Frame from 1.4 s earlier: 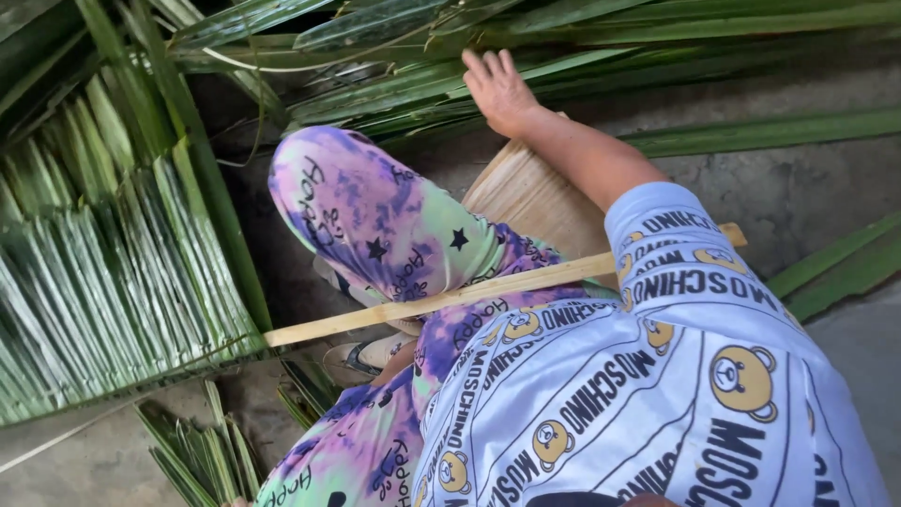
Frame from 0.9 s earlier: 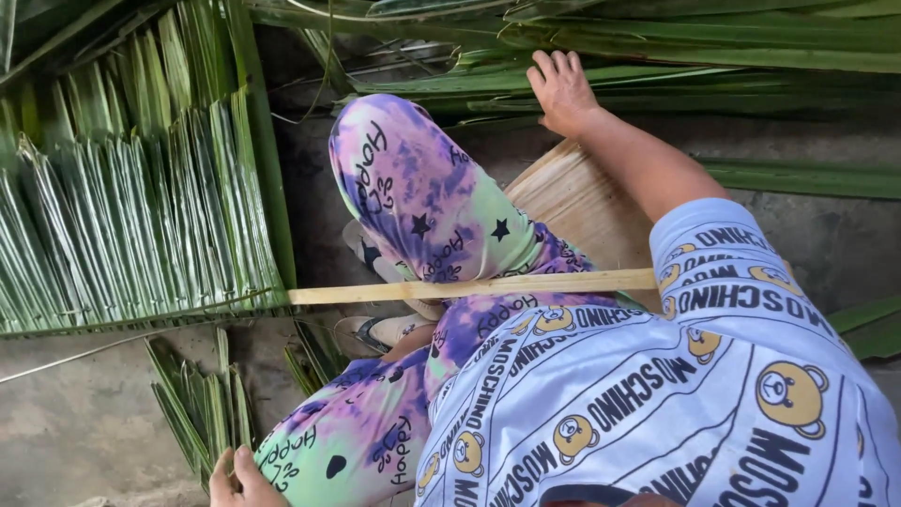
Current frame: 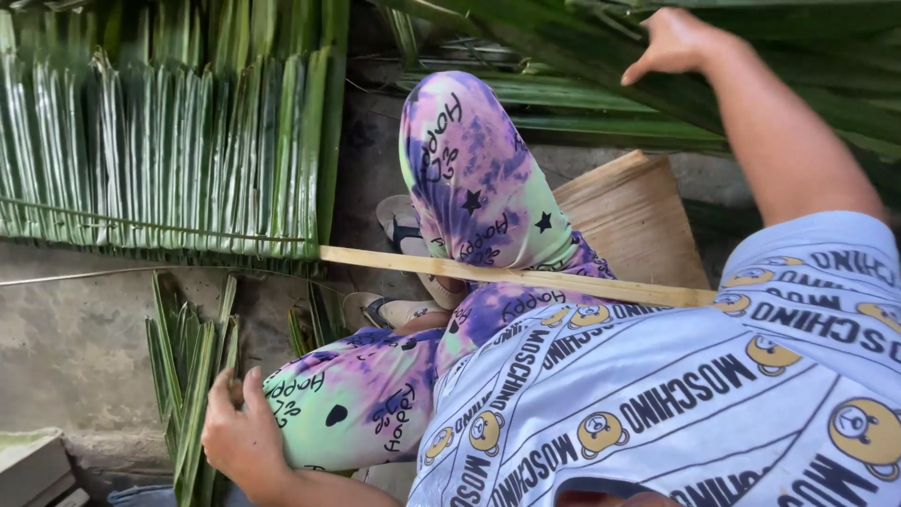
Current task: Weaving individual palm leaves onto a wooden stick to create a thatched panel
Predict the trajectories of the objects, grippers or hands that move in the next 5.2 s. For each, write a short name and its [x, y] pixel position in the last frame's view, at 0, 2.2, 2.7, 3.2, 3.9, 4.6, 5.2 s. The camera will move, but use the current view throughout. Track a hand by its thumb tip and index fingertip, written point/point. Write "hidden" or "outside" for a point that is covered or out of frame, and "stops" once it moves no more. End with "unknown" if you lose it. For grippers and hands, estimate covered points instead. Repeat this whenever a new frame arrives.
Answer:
bunch of green palm leaves: [662, 63] [63, 464] [121, 444] [123, 493] [256, 478] [302, 468] [346, 417]
left hand: [253, 376]/[229, 374] [100, 388]/[109, 385] [167, 374]/[162, 375] [119, 468]/[123, 459] [281, 419]/[281, 415] [358, 421]/[358, 398] [379, 388]/[382, 380]

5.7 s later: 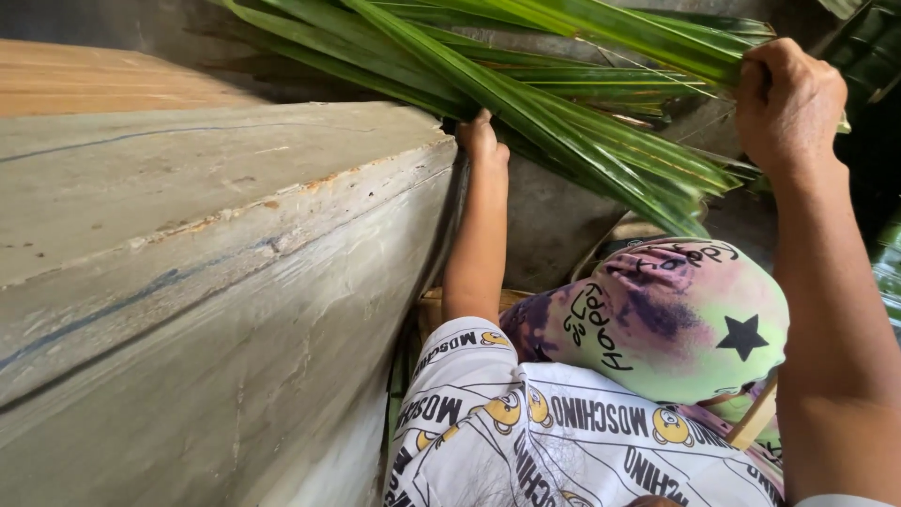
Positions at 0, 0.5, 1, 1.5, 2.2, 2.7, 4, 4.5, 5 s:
bunch of green palm leaves: [500, 99] [532, 65] stops
long green palm leaf: [648, 35] [780, 14] [856, 31] [835, 51] outside [857, 251] [872, 270] [834, 266] [892, 292]
long green palm leaf: hidden [592, 9] [592, 9] outside [632, 129] outside outside outside outside
left hand: [483, 111]/[476, 109] [498, 123]/[478, 113] [535, 64]/[545, 39] outside [539, 116]/[550, 97] [820, 233]/[896, 175] outside [835, 267]/[841, 244] outside
right hand: [759, 66]/[755, 63] [852, 37]/[849, 31] [867, 55]/[849, 60] [849, 104]/[884, 110] outside outside [840, 266]/[814, 273] [844, 282]/[861, 272] [871, 296]/[877, 286]

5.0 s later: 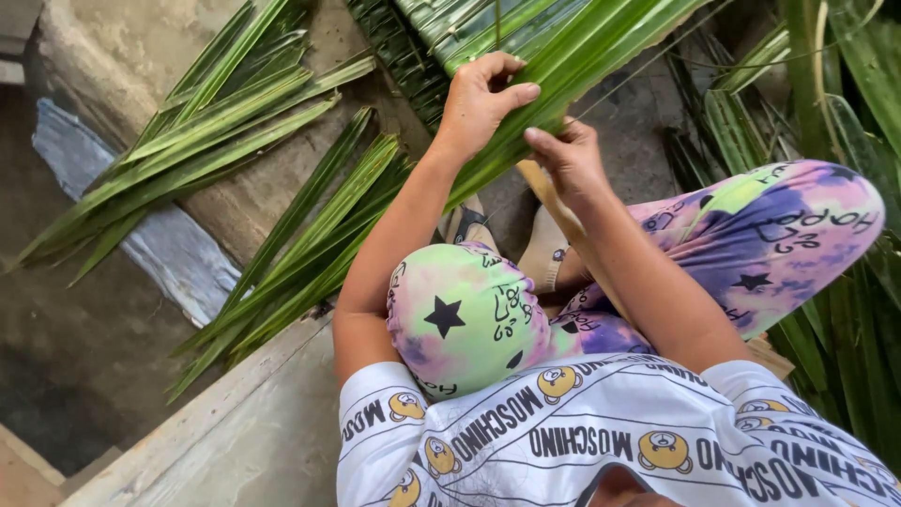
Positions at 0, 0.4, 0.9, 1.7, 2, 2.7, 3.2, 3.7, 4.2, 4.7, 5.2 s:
long green palm leaf: [528, 124] [523, 116] [515, 139] [495, 159] [490, 160] [498, 162] [494, 156] [492, 156] [494, 154] [569, 102] [564, 92]
long green palm leaf: [535, 87] [542, 79] [514, 112] [485, 141] [482, 142] [489, 143] [488, 138] [486, 138] [486, 136] [558, 85] [553, 76]
left hand: [530, 93]/[528, 73] [536, 88]/[533, 65] [501, 126]/[495, 108] [461, 165]/[463, 140] [460, 164]/[463, 138] [467, 167]/[469, 146] [466, 160]/[469, 143] [471, 157]/[468, 139] [473, 156]/[440, 153] [486, 135]/[474, 162] [501, 128]/[496, 130]
right hand: [532, 136]/[530, 125] [513, 143]/[511, 134] [530, 127]/[531, 124] [527, 128]/[529, 134] [518, 135]/[520, 139] [526, 125]/[533, 136] [518, 124]/[524, 136] [511, 121]/[519, 136] [521, 120]/[533, 136] [527, 120]/[532, 135] [521, 119]/[531, 126]

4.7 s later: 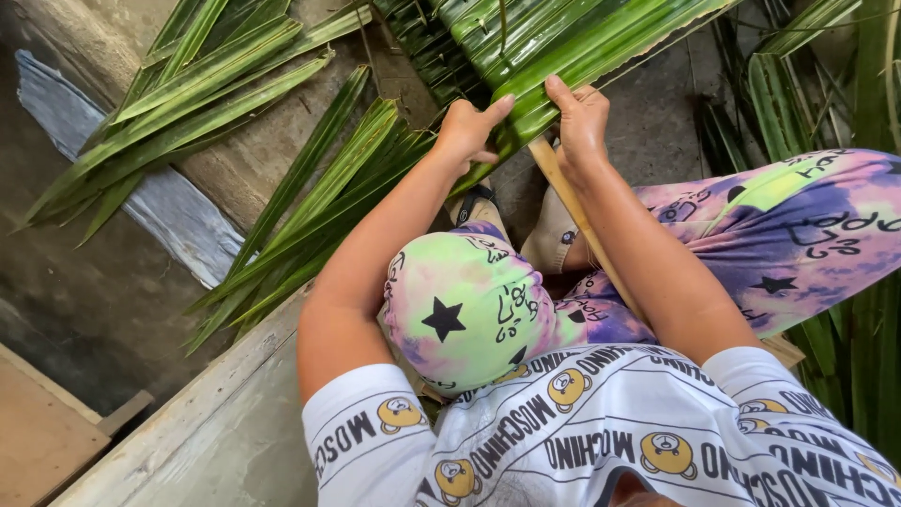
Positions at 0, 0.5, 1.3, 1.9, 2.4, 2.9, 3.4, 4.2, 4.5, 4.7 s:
long green palm leaf: [605, 59] [601, 46] [643, 26] [632, 24] [629, 43] [655, 79] [642, 54] [617, 38] [624, 30] [623, 26]
long green palm leaf: [594, 39] [591, 28] [627, 4] [621, 5] [621, 26] [647, 62] [633, 38] [608, 21] [615, 14] [612, 11]
thatched palm panel on a wooden stick: [514, 28] [514, 28] outside outside outside [495, 3] [491, 12] outside outside outside
left hand: [508, 100]/[493, 129] [524, 90]/[519, 92] [522, 92]/[512, 90] [515, 90]/[500, 91] [517, 89]/[515, 88] [494, 57]/[492, 69] [488, 60]/[495, 76] [501, 61]/[507, 63] [495, 60]/[506, 82] [501, 67]/[504, 101]
right hand: [555, 81]/[560, 98] [549, 80]/[560, 87] outside outside outside [697, 38]/[690, 42] [695, 5]/[680, 9] outside outside outside

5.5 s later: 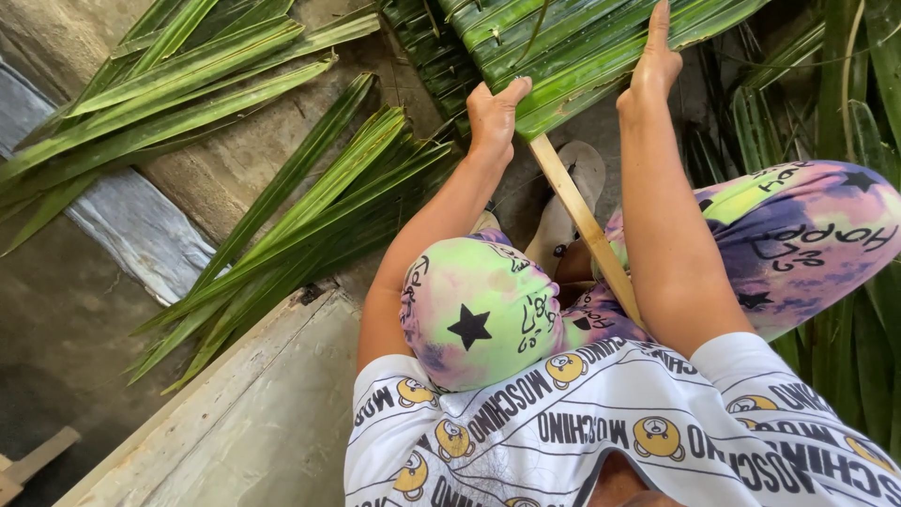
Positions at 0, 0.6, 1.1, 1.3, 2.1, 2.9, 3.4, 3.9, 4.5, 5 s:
long green palm leaf: [611, 48] [608, 51] [607, 57] [604, 59] [603, 55] [606, 54] [601, 51] [610, 49] [601, 57] [598, 65]
thatched palm panel on a wooden stick: [535, 28] [540, 35] [540, 41] [538, 42] [536, 42] [534, 46] [535, 43] [529, 37] [538, 49] [530, 55]
thin stitching strip: [541, 21] [541, 21] [541, 21] [541, 21] [541, 21] [541, 21] [541, 21] [528, 55] [549, 76] [545, 74]
right hand: [664, 8]/[637, 42] [670, 4]/[641, 26] [696, 17]/[653, 21] [688, 18]/[665, 34] [692, 12]/[653, 14] [562, 74]/[560, 88] [556, 75]/[557, 80] [557, 76]/[555, 83] [561, 72]/[558, 81] [560, 73]/[560, 73]

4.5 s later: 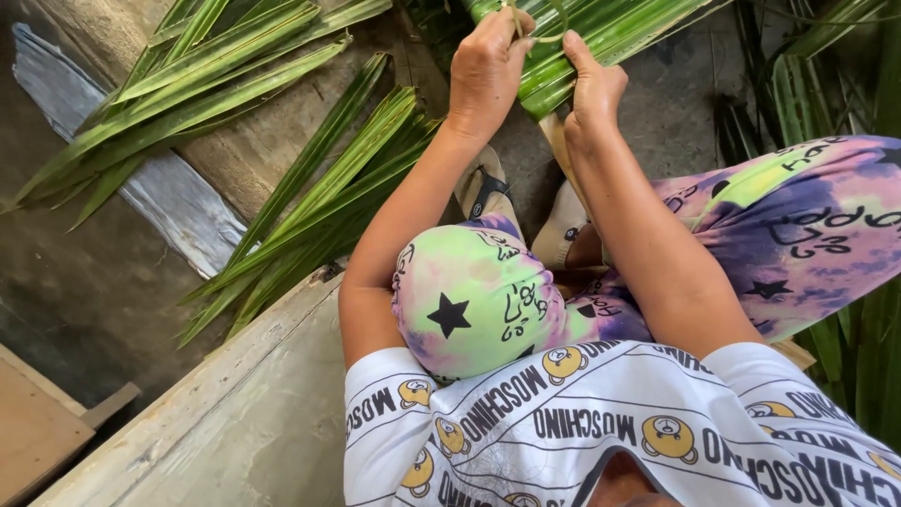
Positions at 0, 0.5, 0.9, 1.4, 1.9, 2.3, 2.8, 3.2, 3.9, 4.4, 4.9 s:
thatched palm panel on a wooden stick: [549, 17] [541, 23] [545, 32] [551, 36] [542, 25] [540, 12] [537, 19] [538, 24] [537, 23] [535, 28] [532, 17]
left hand: [526, 42]/[525, 33] [525, 49]/[520, 48] [527, 50]/[524, 44] [534, 52]/[530, 49] [506, 71]/[503, 58] [530, 122]/[533, 111] [522, 115]/[526, 98] [539, 111]/[542, 89] [536, 97]/[542, 85] [538, 98]/[545, 82] [538, 76]/[531, 65]
right hand: [573, 40]/[572, 51] [573, 41]/[574, 42] [572, 41]/[573, 39] [580, 35]/[576, 43] [588, 34]/[586, 39] [588, 31]/[586, 40] [586, 28]/[585, 41] [585, 30]/[585, 38] stops

